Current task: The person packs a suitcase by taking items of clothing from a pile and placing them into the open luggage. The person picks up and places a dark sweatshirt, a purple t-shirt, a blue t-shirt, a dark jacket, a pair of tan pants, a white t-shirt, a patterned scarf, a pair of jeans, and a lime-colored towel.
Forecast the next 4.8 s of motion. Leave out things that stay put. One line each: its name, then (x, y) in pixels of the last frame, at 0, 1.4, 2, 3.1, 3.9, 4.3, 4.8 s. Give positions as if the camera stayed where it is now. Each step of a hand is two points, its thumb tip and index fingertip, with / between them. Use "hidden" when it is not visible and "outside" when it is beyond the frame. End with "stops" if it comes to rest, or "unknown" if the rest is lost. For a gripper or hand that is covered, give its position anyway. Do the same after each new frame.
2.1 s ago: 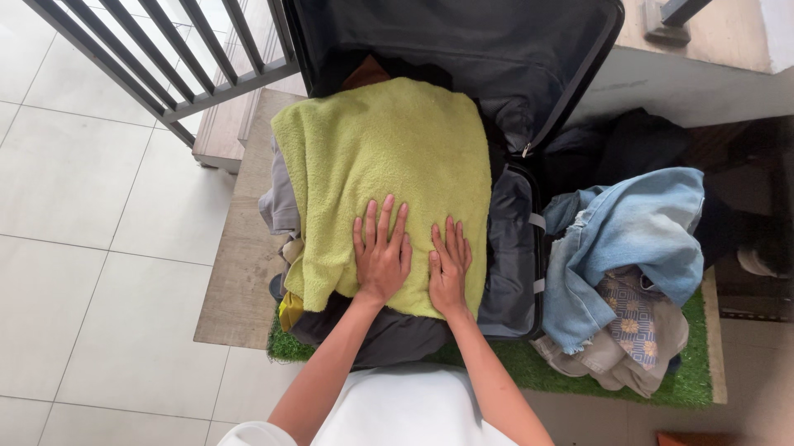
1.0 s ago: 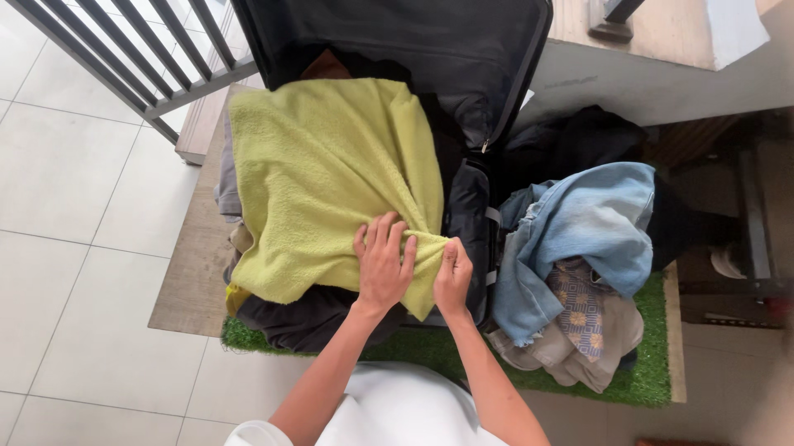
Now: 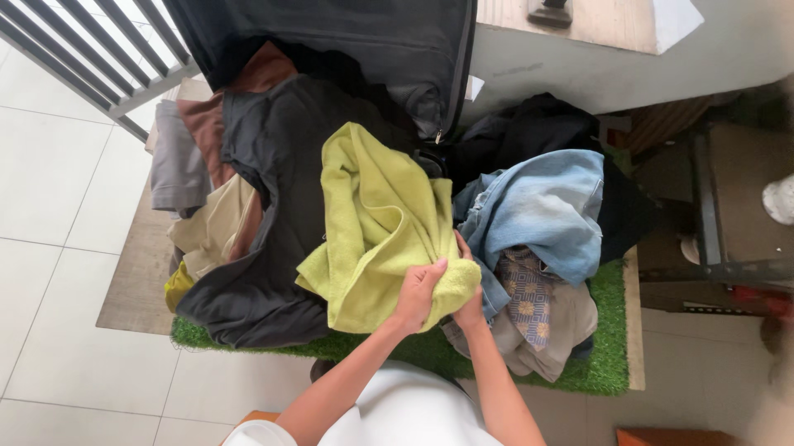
lime-green towel: (385, 233) (470, 298) (475, 285) (523, 207) (520, 198) (520, 199) (527, 196)
left hand: (441, 261)/(457, 278) (476, 273)/(457, 241) (467, 225)/(480, 220) (526, 199)/(499, 155) (504, 182)/(473, 153) (499, 186)/(472, 159) (488, 213)/(464, 184)
right hand: (456, 267)/(453, 244) (531, 240)/(489, 236) (541, 260)/(508, 254) (599, 191)/(589, 182) (525, 198)/(555, 174) (523, 203)/(558, 180) (544, 197)/(576, 172)

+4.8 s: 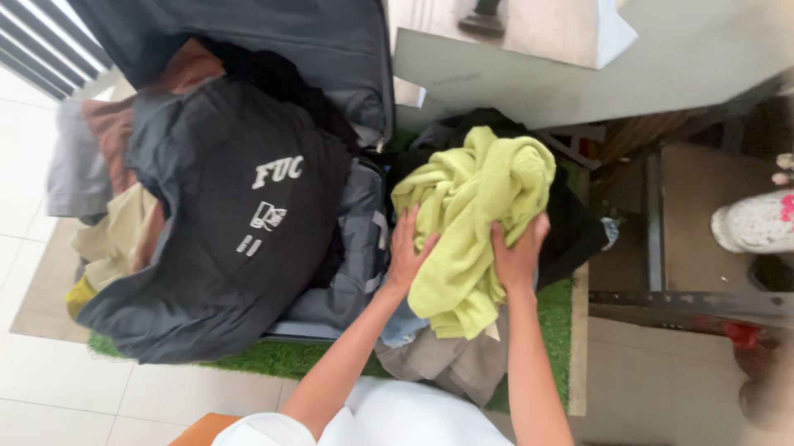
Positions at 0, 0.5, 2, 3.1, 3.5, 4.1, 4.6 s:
dark gray t-shirt with white print: (226, 223) (226, 223) (226, 223) (242, 252) (260, 275) (335, 320) (416, 324)
left hand: (436, 238)/(413, 206) (388, 283)/(386, 256) (266, 264)/(275, 244) (287, 265)/(277, 270) (325, 274)/(314, 291) (376, 310)/(369, 281) (389, 284)/(390, 286)
right hand: (491, 223)/(526, 199) (473, 270)/(490, 253) (308, 263)/(308, 249) (299, 294)/(312, 291) (338, 299)/(341, 304) (429, 303)/(428, 296) (464, 308)/(463, 299)

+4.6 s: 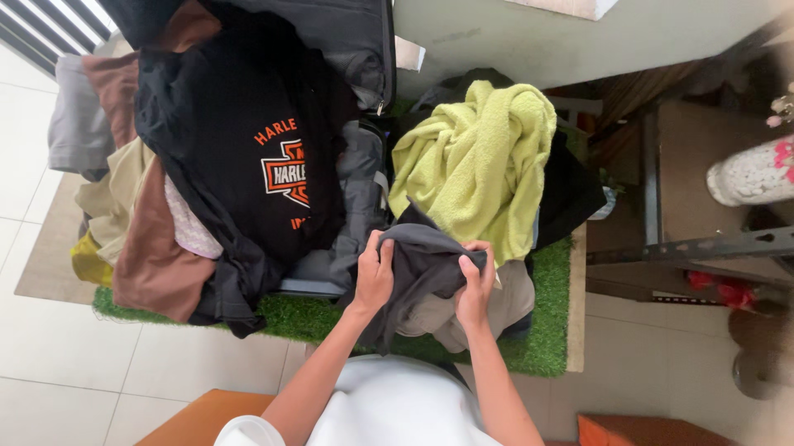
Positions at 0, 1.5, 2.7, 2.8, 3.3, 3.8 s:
dark gray t-shirt with white print: (419, 270) (489, 248) (483, 254) (483, 255) (486, 245) (492, 247)
left hand: (391, 239)/(393, 243) (444, 220)/(439, 224) (443, 231)/(438, 231) (443, 230)/(437, 231) (437, 239)/(430, 229) (361, 232)/(361, 218)
right hand: (466, 259)/(466, 251) (553, 230)/(543, 238) (539, 239)/(534, 235) (539, 240)/(535, 235) (566, 239)/(572, 233) (428, 223)/(436, 216)

